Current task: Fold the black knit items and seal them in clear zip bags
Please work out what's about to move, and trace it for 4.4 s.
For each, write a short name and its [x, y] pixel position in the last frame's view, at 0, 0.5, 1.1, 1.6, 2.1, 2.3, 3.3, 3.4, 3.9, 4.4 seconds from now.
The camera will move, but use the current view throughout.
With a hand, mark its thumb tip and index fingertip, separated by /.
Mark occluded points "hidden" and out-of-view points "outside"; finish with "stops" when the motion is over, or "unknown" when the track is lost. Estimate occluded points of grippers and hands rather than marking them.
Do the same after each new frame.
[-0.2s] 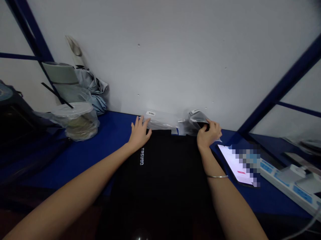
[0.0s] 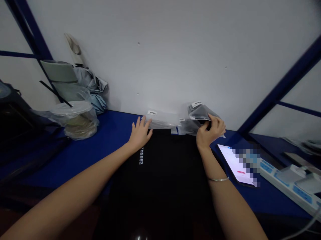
black knit item with thin white lettering: [202, 117] [174, 131] [171, 135] [167, 134] [168, 134] [167, 134] [166, 134] [166, 133] [162, 134] [161, 135]
clear zip bag with white label: [200, 118] [172, 130] [172, 132] [166, 132] [165, 130] [164, 130] [165, 130] [165, 129] [162, 130] [161, 130]
left hand: [153, 129]/[153, 120] [165, 139]/[169, 124] [160, 135]/[169, 130] [159, 133]/[168, 129] [158, 133]/[162, 133] [157, 133]/[161, 133] [154, 130]/[156, 132] [154, 130]/[156, 132] [158, 132]/[159, 129] [161, 133]/[165, 131]
right hand: [209, 122]/[206, 115] [179, 129]/[169, 123] [165, 134]/[162, 133] [168, 132]/[164, 131] [164, 135]/[166, 130] [166, 134]/[166, 133] [165, 133]/[163, 132] [164, 134]/[166, 129] [167, 132]/[163, 133] [165, 133]/[161, 128]

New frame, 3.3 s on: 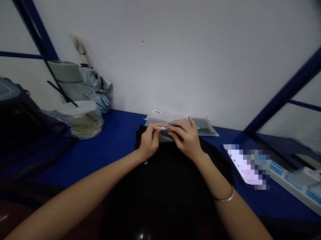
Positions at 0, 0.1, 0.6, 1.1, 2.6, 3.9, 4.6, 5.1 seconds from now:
left hand: [160, 130]/[162, 131] [160, 130]/[161, 131] [163, 131]/[165, 129] [166, 133]/[170, 131] [161, 127]/[164, 125] [167, 130]/[169, 127] [168, 132]/[171, 130] [169, 134]/[172, 131]

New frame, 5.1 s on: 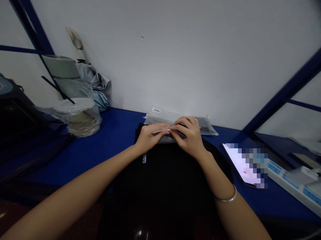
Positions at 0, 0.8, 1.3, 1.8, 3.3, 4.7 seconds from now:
left hand: [168, 132]/[172, 129] [169, 131]/[171, 130] [165, 126]/[167, 125] [164, 126]/[165, 125] [159, 125]/[162, 123] [168, 143]/[167, 124]
right hand: [172, 130]/[169, 130] [173, 130]/[172, 130] [174, 131]/[173, 131] [173, 130]/[171, 130] [175, 130]/[173, 133] [168, 144]/[165, 126]

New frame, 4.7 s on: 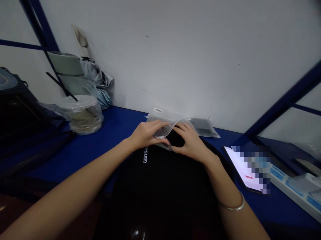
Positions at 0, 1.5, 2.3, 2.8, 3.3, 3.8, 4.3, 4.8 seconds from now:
black knit item with thin white lettering: [173, 137] [155, 145] [154, 149] [159, 134] [160, 129] [168, 135] [169, 146] [178, 154]
clear zip bag with white label: [170, 128] [174, 126] [170, 118] [170, 116] stops
left hand: [169, 144]/[169, 125] [149, 119]/[150, 114] [154, 121]/[153, 114] [155, 121]/[157, 121] [159, 120]/[165, 123] [161, 129]/[163, 122] [153, 132]/[158, 125] [148, 137]/[152, 131]
right hand: [170, 145]/[167, 126] [156, 170]/[152, 172] [156, 178]/[147, 157] [169, 144]/[161, 130] [165, 146]/[168, 124] [170, 138]/[179, 114] [181, 146]/[178, 132] [214, 140]/[220, 116]

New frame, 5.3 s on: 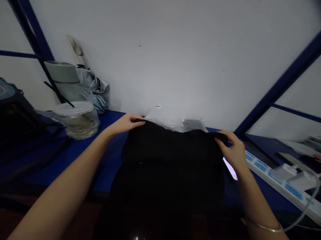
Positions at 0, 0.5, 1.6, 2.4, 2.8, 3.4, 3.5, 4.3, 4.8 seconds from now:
black knit item with thin white lettering: [176, 152] [170, 161] [172, 169] [166, 176] stops
clear zip bag with white label: [194, 125] [194, 125] [194, 125] [194, 125] [194, 125] [198, 126] [201, 126] [191, 115] [172, 117]
plain black knit item: [192, 125] [192, 125] [192, 125] [192, 125] [192, 123] [196, 125] [199, 126] [195, 115] [174, 117]
left hand: [146, 124]/[147, 124] [135, 129]/[135, 146] [148, 122]/[148, 123] [163, 175]/[177, 148] [163, 171]/[174, 146] [190, 148]/[184, 151] [181, 142]/[176, 148] [172, 127]/[175, 121] [154, 112]/[151, 111]
right hand: [216, 137]/[216, 134] [228, 137]/[214, 149] [212, 145]/[213, 146] [191, 131]/[189, 129] [191, 136]/[189, 132] [196, 132]/[195, 131] [201, 131]/[200, 129] [180, 127]/[176, 125] [189, 120]/[191, 116]

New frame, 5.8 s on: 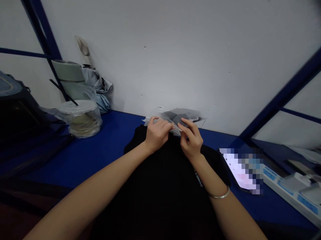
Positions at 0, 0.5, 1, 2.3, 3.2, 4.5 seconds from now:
clear zip bag with white label: [181, 119] [184, 119] [185, 119] [185, 122] hidden [169, 119]
plain black knit item: [182, 117] [186, 118] [184, 119] [184, 136] [184, 136] [198, 126]
left hand: [171, 126]/[173, 128] [155, 117]/[158, 118] [167, 122]/[168, 121] [176, 139]/[183, 141] [170, 135]/[176, 132] [177, 121]/[173, 115]
right hand: [183, 131]/[176, 125] [191, 130]/[187, 128] [199, 128]/[196, 125] [197, 127]/[191, 124] unknown

